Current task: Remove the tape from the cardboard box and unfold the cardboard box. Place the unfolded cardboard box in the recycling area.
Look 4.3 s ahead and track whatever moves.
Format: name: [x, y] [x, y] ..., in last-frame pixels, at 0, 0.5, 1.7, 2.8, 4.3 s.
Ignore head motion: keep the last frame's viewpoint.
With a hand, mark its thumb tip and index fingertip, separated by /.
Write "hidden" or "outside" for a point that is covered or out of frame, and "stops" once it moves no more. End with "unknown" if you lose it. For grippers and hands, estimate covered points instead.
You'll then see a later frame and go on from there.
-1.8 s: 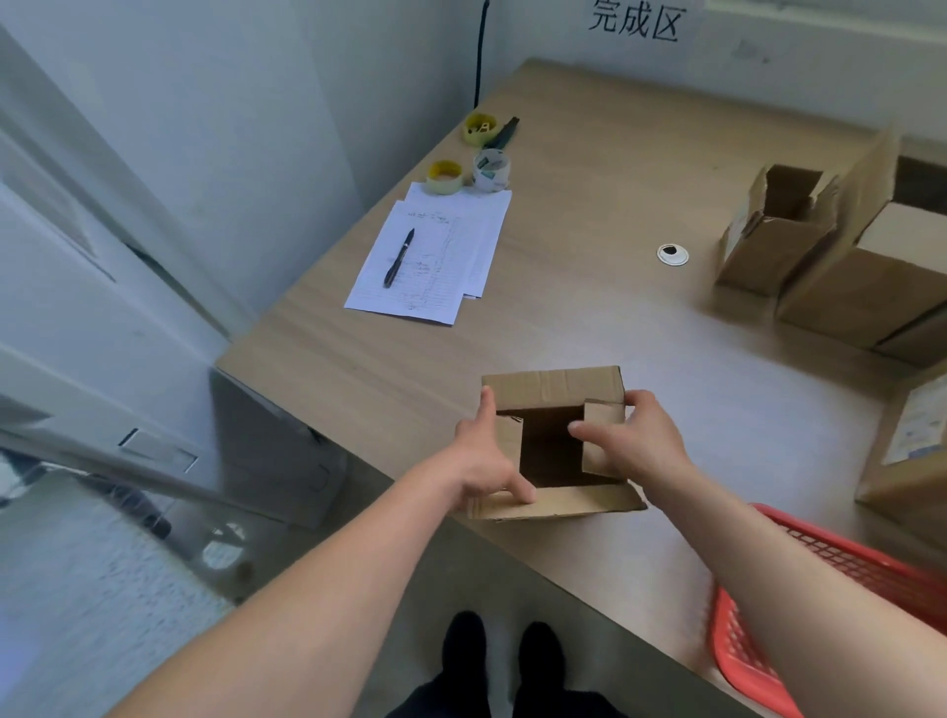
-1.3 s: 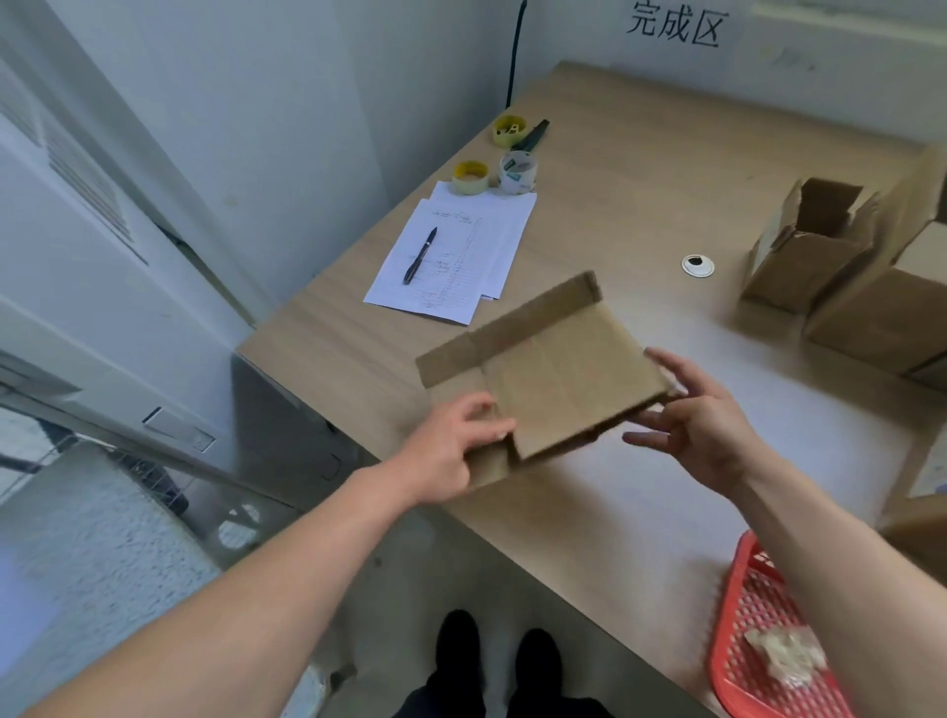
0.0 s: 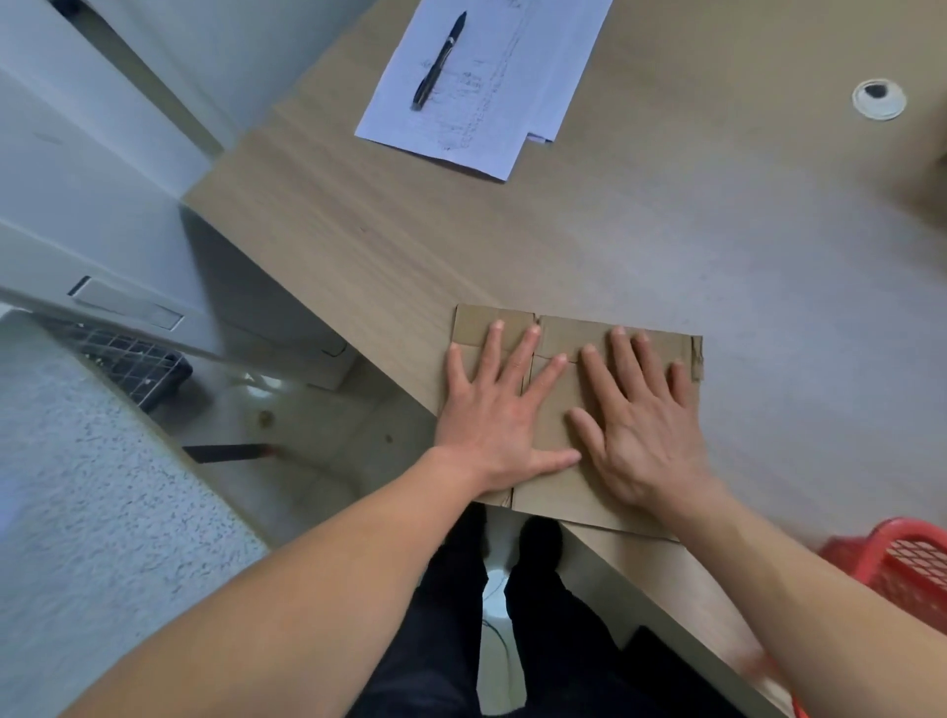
small brown cardboard box: [570, 419] [577, 424] outside outside hidden
left hand: [578, 449]/[560, 348] [502, 436]/[462, 378] outside outside [439, 701]/[428, 558]
right hand: [576, 407]/[593, 350] [627, 420]/[682, 360] outside outside outside/[759, 671]

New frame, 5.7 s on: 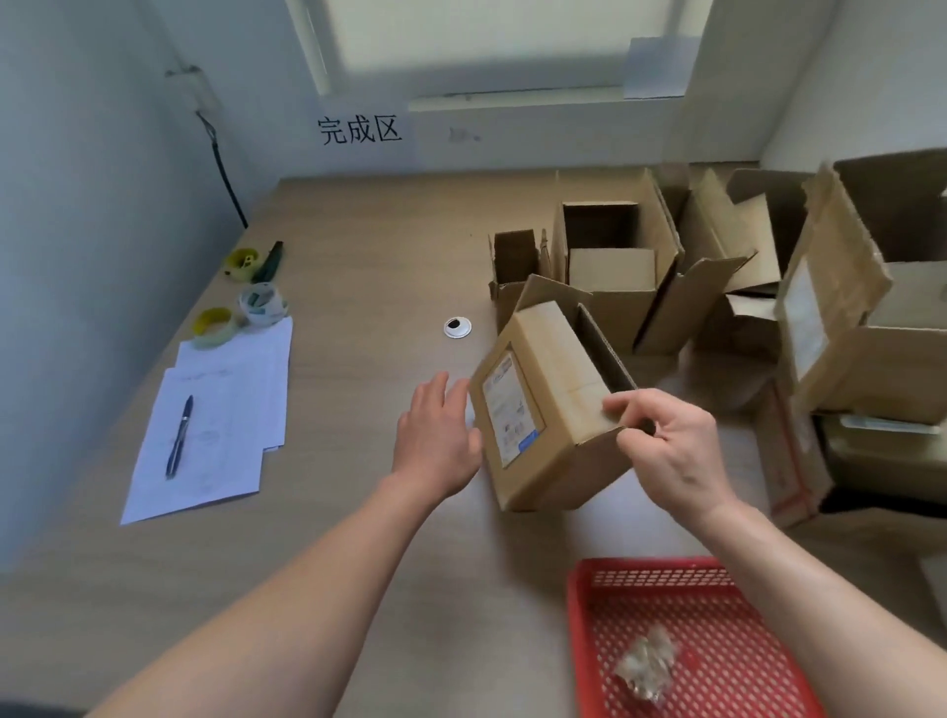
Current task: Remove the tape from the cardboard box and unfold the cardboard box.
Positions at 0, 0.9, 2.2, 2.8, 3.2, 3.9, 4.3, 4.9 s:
cardboard box with white and blue shipping label: [555, 403] [415, 412] [441, 432] [407, 428] [402, 427] [395, 430] [375, 440] [399, 474]
strip of clear packing tape: hidden [444, 417] hidden hidden hidden hidden [403, 390] [398, 433]
left hand: [472, 422]/[461, 373] [343, 360]/[355, 389] [500, 427]/[456, 387] [456, 508]/[443, 457] [457, 512]/[444, 459] [452, 504]/[443, 441] [395, 498]/[384, 416] [397, 519]/[397, 441]
right hand: [628, 436]/[621, 442] [520, 370]/[513, 359] [516, 416]/[518, 380] [468, 497]/[478, 470] [482, 472]/[475, 478] [497, 485]/[494, 503] [443, 433]/[434, 449] [454, 492]/[477, 486]

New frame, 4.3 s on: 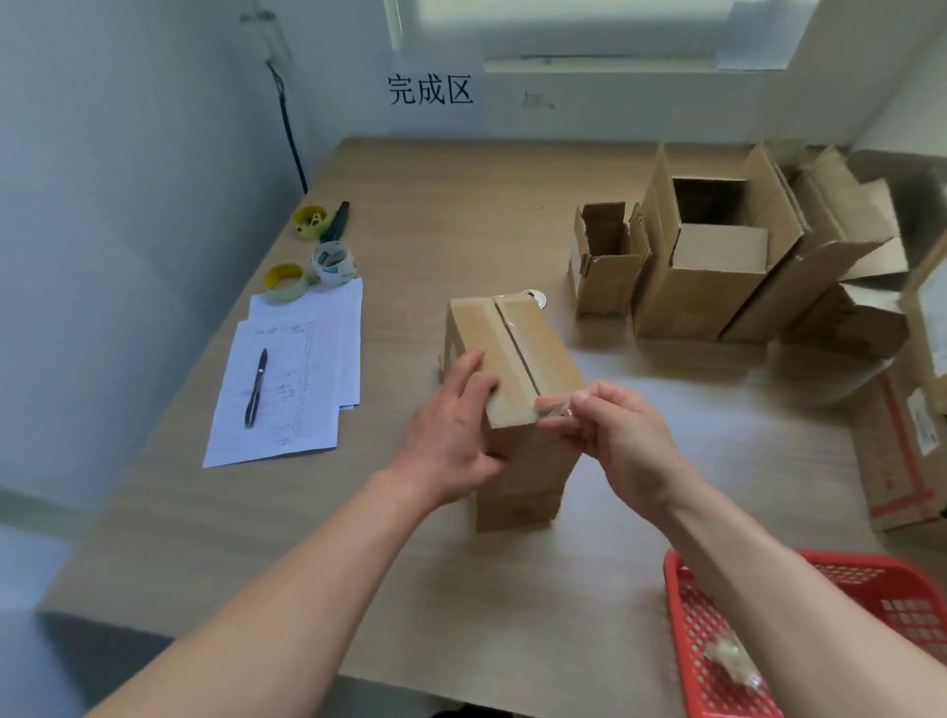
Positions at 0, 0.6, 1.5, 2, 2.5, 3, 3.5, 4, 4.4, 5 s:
cardboard box with white and blue shipping label: [515, 400] [519, 428] [524, 442] [533, 445] [540, 454] [542, 463] [546, 444] [531, 397] [522, 421] [519, 417]
strip of clear packing tape: [515, 355] [503, 399] [520, 398] [529, 405] [540, 409] [555, 419] [548, 428] [559, 393] [583, 456] [570, 466]
left hand: [502, 463]/[494, 380] [500, 485]/[501, 406] [464, 482]/[500, 428] [506, 503]/[507, 427] [502, 505]/[516, 436] [508, 502]/[497, 442] [503, 480]/[491, 430] [477, 376]/[476, 384] [505, 499]/[491, 393] [508, 490]/[497, 385]
right hand: [568, 400]/[563, 416] [570, 462]/[587, 459] [576, 441]/[563, 466] [580, 528]/[557, 487] [574, 463]/[582, 472] [561, 452]/[586, 461] [601, 392]/[593, 394] [615, 355]/[620, 372] [599, 417]/[599, 413] [591, 449]/[569, 431]

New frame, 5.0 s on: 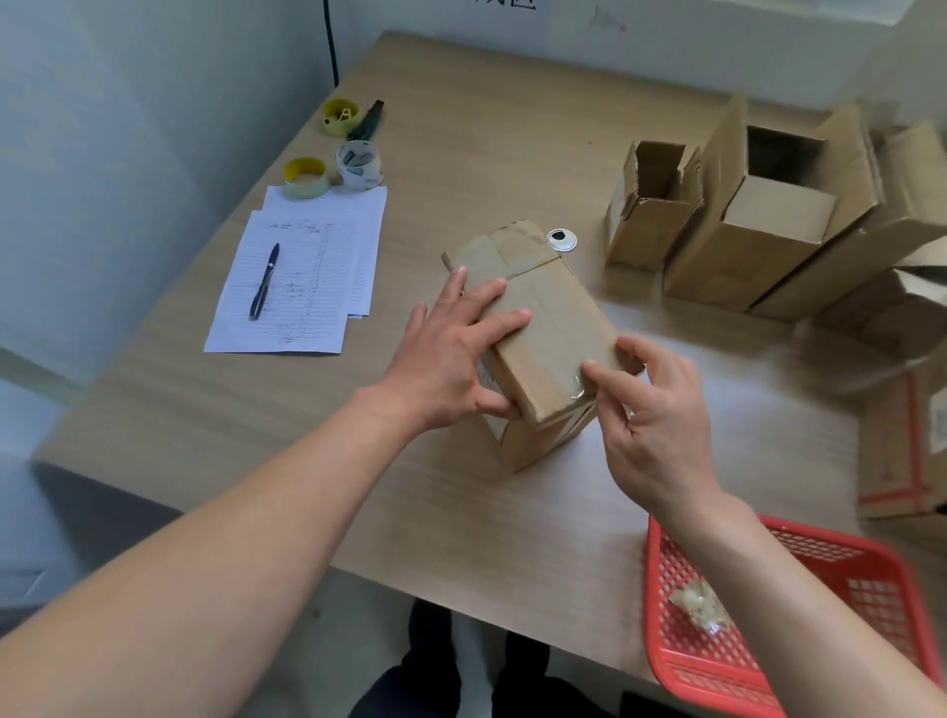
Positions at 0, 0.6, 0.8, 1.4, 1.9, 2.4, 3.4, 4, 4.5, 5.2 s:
cardboard box with white and blue shipping label: [539, 343] [538, 341] [541, 340] [551, 336] [556, 332] [556, 334] [557, 342] [552, 339] [559, 339] [559, 340]
strip of clear packing tape: [583, 400] [597, 391] [596, 391] [609, 379] [604, 378] [598, 378] [637, 360] [604, 370] [631, 404] [620, 404]
left hand: [514, 414]/[521, 308] [516, 413]/[521, 308] [520, 409]/[527, 304] [531, 401]/[534, 298] [547, 386]/[550, 288] [544, 390]/[547, 290] stops
right hand: [608, 386]/[588, 365] [608, 387]/[638, 387] [591, 399]/[593, 352] [671, 365]/[681, 316] [570, 383]/[577, 387] [603, 389]/[618, 387] [669, 329]/[693, 341] [609, 360]/[618, 356] [637, 391]/[638, 390] [627, 409]/[653, 426]

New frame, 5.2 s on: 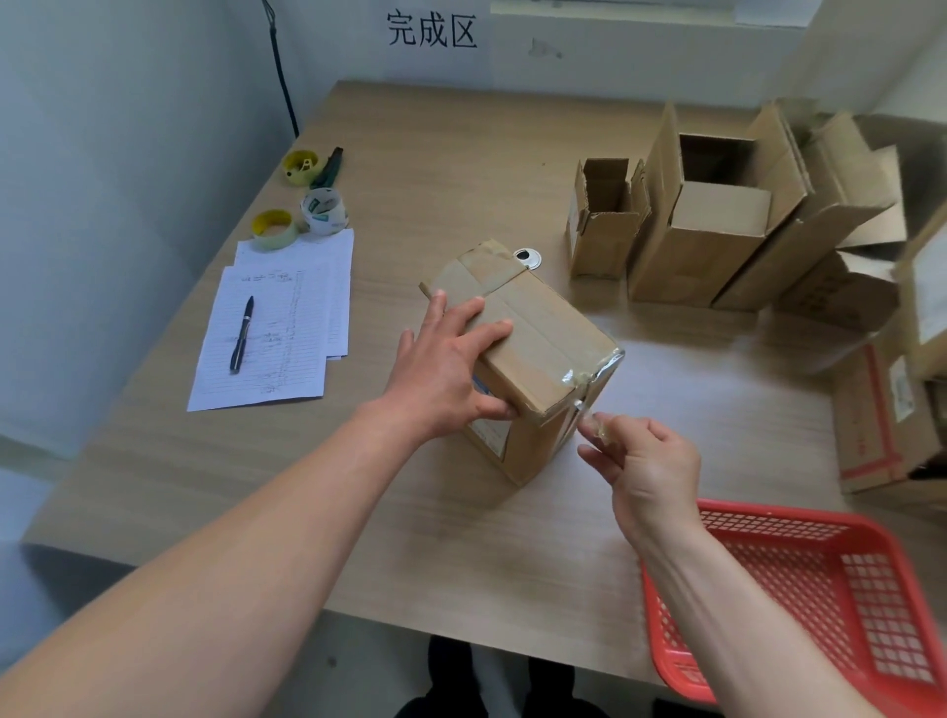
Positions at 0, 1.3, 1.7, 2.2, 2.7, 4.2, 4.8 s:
strip of clear packing tape: [589, 415] [600, 407] [592, 409] [593, 404] [594, 404] [597, 402] [580, 431]
left hand: [514, 413]/[505, 319] [531, 424]/[504, 327] [530, 425]/[503, 327] [531, 426]/[504, 326] [532, 425]/[505, 328] [533, 422]/[506, 325] [538, 411]/[512, 319]
right hand: [597, 418]/[622, 432] [644, 366]/[615, 399] [610, 347]/[629, 390] [594, 349]/[626, 363] [635, 342]/[637, 360] [626, 379]/[625, 350] [606, 453]/[597, 470]

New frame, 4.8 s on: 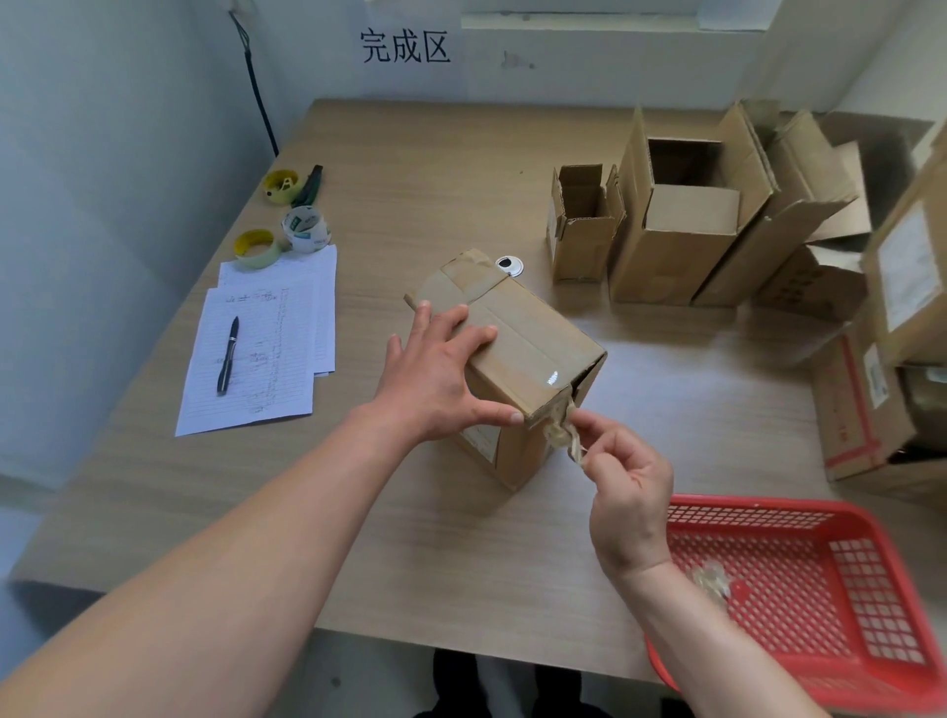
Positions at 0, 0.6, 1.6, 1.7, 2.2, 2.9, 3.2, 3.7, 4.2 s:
cardboard box with white and blue shipping label: [512, 370] [512, 367] [510, 370] [509, 369] [509, 370] [512, 364] [511, 360] stops
strip of clear packing tape: [564, 435] [557, 443] [582, 419] [578, 418] [580, 417] [601, 394] [599, 391] [585, 407] [567, 413]
left hand: [522, 417]/[493, 328] [526, 408]/[495, 322] [522, 418]/[491, 330] [522, 419]/[491, 331] [522, 421]/[491, 332] [528, 412]/[494, 326] [529, 410]/[495, 326] [541, 381]/[507, 308] [536, 384]/[506, 309]
right hand: [590, 456]/[582, 472] [556, 435]/[560, 413] [586, 389]/[602, 382] [586, 398]/[601, 383] [599, 364]/[603, 377] [602, 334]/[605, 324] [609, 323]/[611, 308] [597, 357]/[596, 358] [559, 414]/[569, 394]

